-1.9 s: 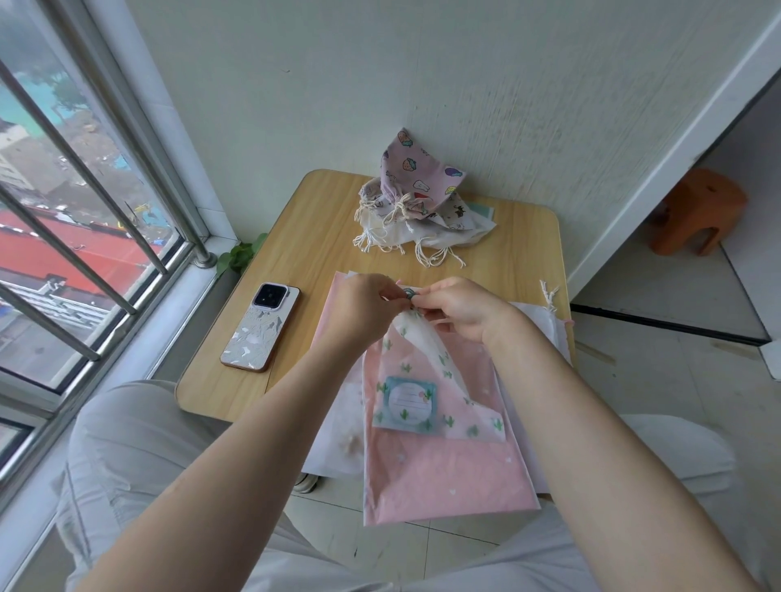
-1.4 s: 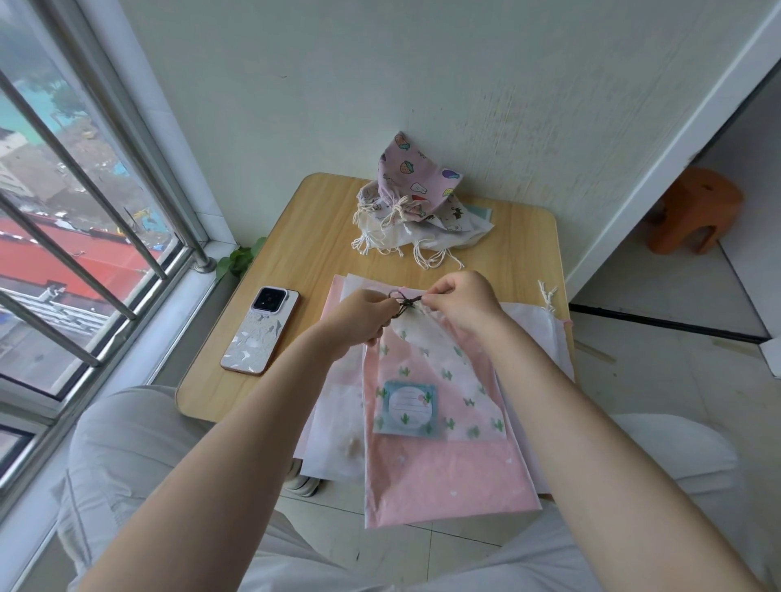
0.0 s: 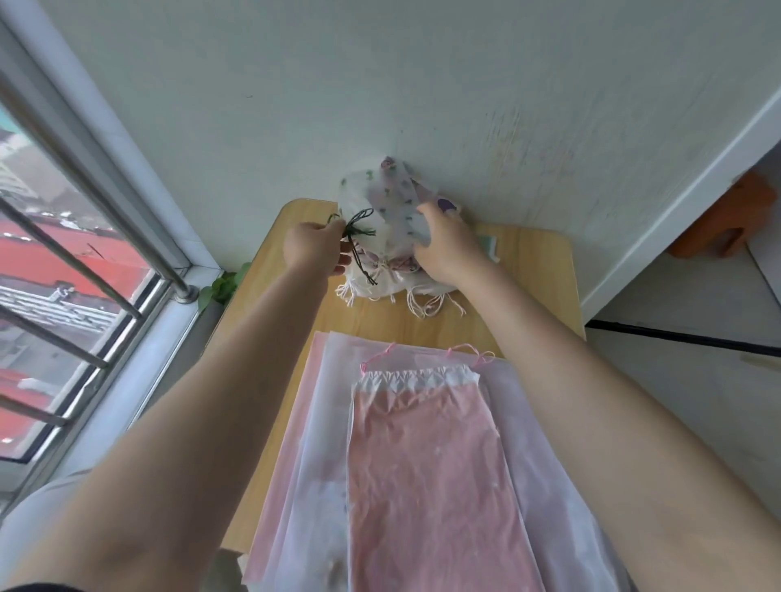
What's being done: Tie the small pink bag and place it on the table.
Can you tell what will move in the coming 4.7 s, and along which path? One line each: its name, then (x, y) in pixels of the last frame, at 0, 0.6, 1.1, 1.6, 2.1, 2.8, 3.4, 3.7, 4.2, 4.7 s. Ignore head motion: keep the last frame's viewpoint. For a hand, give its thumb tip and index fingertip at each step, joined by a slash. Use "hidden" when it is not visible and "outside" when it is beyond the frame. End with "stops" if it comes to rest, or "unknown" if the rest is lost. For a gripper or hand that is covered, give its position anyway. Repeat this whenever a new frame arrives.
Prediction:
small pink drawstring bag: (433, 486) (426, 473) (373, 466) (387, 467) (395, 470) (399, 490) (408, 479) (407, 479) (421, 444) (413, 493)
left hand: (337, 221)/(345, 238) (361, 357)/(339, 367) (361, 357)/(354, 380) (348, 373)/(325, 372) (310, 362)/(311, 358) (321, 384)/(313, 400) (302, 403)/(298, 423) (316, 366)/(305, 395) (384, 380)/(384, 394) (412, 396)/(393, 424)
right hand: (419, 245)/(419, 210) (456, 351)/(455, 349) (451, 381)/(469, 382) (460, 364)/(475, 351) (478, 369)/(475, 362) (463, 385)/(460, 396) (473, 387)/(474, 401) (463, 357)/(479, 383) (499, 364)/(492, 355) (416, 400)/(443, 422)

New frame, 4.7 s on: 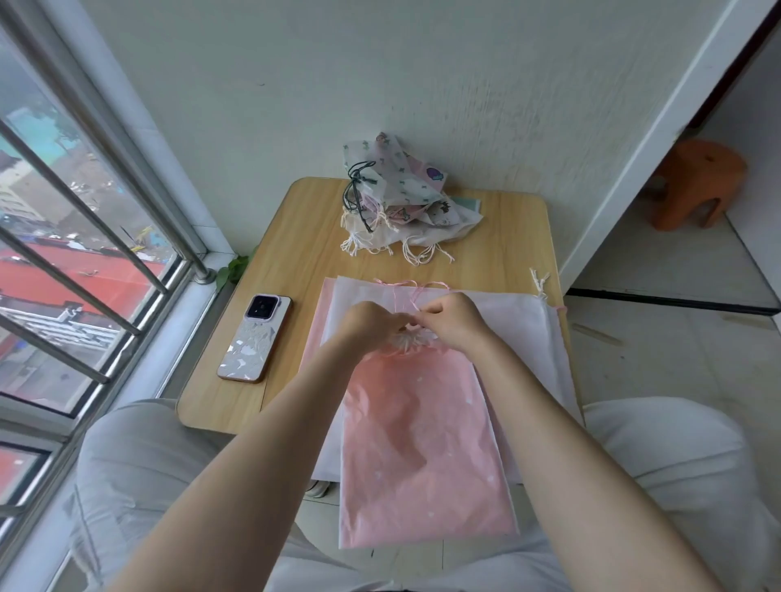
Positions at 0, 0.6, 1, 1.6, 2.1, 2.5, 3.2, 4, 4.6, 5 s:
small pink drawstring bag: (419, 439) (401, 441) (400, 430) (407, 431) (395, 435) (394, 428) (395, 424) (394, 433) (389, 430) (389, 440)
left hand: (408, 314)/(394, 337) (415, 311)/(416, 323) (387, 300)/(398, 306) (400, 317)/(402, 306) (387, 312)/(388, 305) (383, 310)/(378, 308) (316, 300)/(327, 314) (374, 308)/(348, 322) (396, 305)/(400, 309) (384, 313)/(393, 320)
right hand: (412, 318)/(434, 331) (401, 265)/(394, 280) (411, 299)/(414, 317) (412, 296)/(411, 305) (392, 325)/(384, 321) (426, 272)/(442, 286) (409, 325)/(412, 319) (407, 318)/(402, 321) (396, 325)/(403, 326) (402, 322)/(416, 329)

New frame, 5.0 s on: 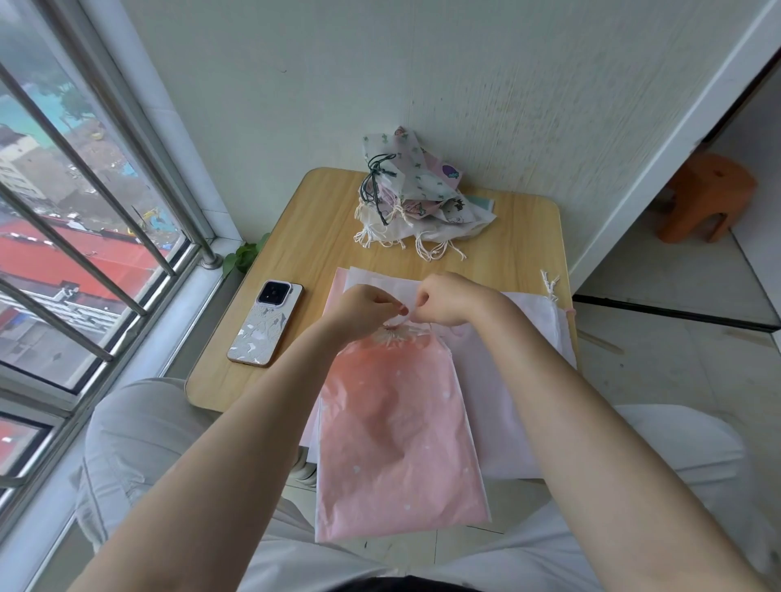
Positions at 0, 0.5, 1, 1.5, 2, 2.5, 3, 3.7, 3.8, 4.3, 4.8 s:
small pink drawstring bag: (397, 430) (423, 421) (422, 416) (423, 430) (424, 424) (406, 421) (368, 402) (369, 389) (370, 390) (428, 340) (415, 163)
left hand: (398, 304)/(405, 312) (391, 293)/(402, 310) (385, 296)/(387, 297) (403, 292)/(390, 293) (405, 303)/(402, 305) (400, 299)/(400, 285) (409, 294)/(405, 295) (383, 300)/(391, 273) (391, 309)/(405, 288) (407, 236)/(392, 242) (387, 173)/(377, 180)
right hand: (415, 315)/(428, 322) (409, 295)/(400, 285) (403, 299)/(410, 290) (406, 307)/(413, 296) (411, 302)/(406, 297) (411, 300)/(413, 308) (412, 295)/(409, 299) (423, 286)/(418, 284) (417, 282)/(410, 280) (450, 251)/(452, 256) (428, 180)/(426, 150)

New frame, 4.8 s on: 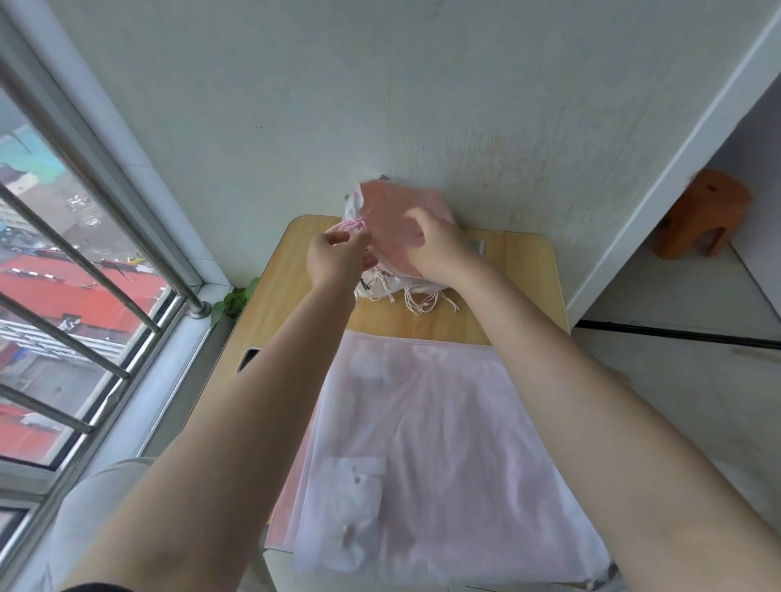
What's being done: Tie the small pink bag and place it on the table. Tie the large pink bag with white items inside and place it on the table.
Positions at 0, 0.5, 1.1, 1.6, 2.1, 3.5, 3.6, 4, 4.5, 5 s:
small pink drawstring bag: (397, 223) (398, 206) (405, 234) (404, 236) stops
large translucent bag with white items: (433, 454) (433, 454) (433, 454) (433, 454) (420, 454) (407, 485) (407, 486) (409, 484) (404, 480) (400, 481)
left hand: (367, 236)/(357, 242) (350, 229)/(341, 227) (345, 254)/(350, 240) (341, 270)/(346, 256) (399, 350)/(403, 341) (333, 309)/(345, 325) (348, 322)/(349, 338) (329, 358)/(328, 370) (326, 364)/(325, 368) (295, 343)/(308, 350)
right hand: (411, 243)/(407, 210) (410, 234)/(404, 232) (381, 275)/(388, 240) (438, 304)/(431, 315) (425, 354)/(418, 354) (356, 350)/(355, 347) (356, 352)/(354, 352) (450, 359)/(447, 351) (486, 330)/(500, 350) (496, 300)/(502, 321)

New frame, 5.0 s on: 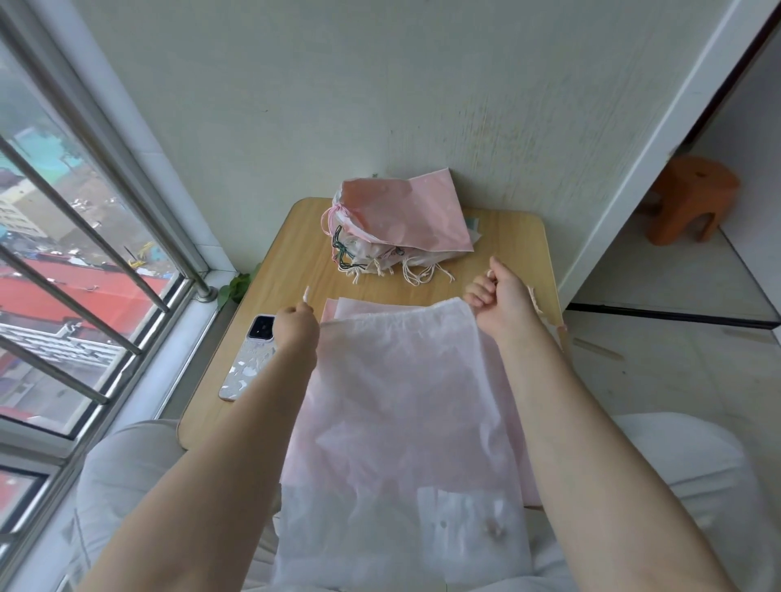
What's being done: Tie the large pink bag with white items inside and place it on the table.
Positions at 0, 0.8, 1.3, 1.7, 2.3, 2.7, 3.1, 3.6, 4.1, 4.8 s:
large translucent bag with white items: (400, 442) (394, 448) (398, 450) (394, 467) (393, 463) (381, 461) (379, 465) (376, 468) (380, 466) (384, 454)
left hand: (301, 307)/(313, 314) (324, 310)/(313, 326) (314, 306)/(310, 317) (343, 305)/(341, 329) (317, 276)/(327, 294) (381, 256)/(371, 274) (392, 258)/(390, 261) (382, 341)/(348, 356) (377, 319)/(381, 332) (379, 318)/(380, 334)
right hand: (487, 262)/(492, 279) (449, 308)/(471, 329) (457, 304)/(456, 305) (432, 315)/(451, 333) (449, 299)/(463, 286) (390, 331)/(408, 359) (382, 348)/(397, 359) (383, 343)/(403, 353) (392, 335)/(395, 353) (387, 306)/(403, 337)

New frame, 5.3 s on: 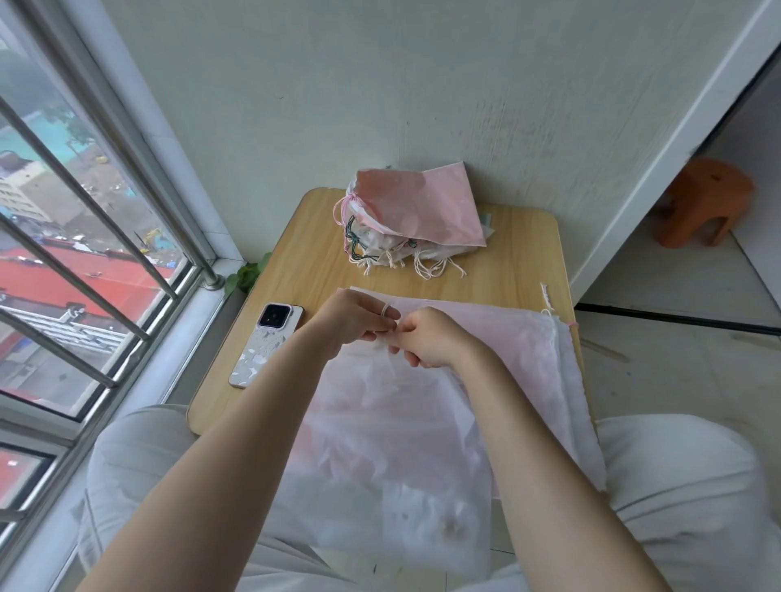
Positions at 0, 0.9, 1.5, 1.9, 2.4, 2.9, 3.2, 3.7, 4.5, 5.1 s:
large translucent bag with white items: (388, 454) (378, 426) (382, 427) (382, 426) (381, 429) (389, 429) (387, 420) (382, 423) stops
left hand: (391, 327)/(396, 318) (383, 321)/(387, 313) (388, 312)/(388, 315) (371, 309)/(373, 314) (375, 301)/(379, 303) (383, 294)/(381, 290) (337, 303)/(338, 290) (328, 286)/(314, 268) (395, 321)/(383, 320) (381, 308)/(376, 322)
right hand: (380, 331)/(391, 353) (383, 327)/(379, 326) (397, 312)/(396, 318) (445, 268)/(459, 286) (451, 247)/(456, 269) (443, 249)/(454, 269) (438, 293)/(449, 303) (404, 343)/(419, 339) (397, 337)/(406, 332) (424, 328)/(430, 335)

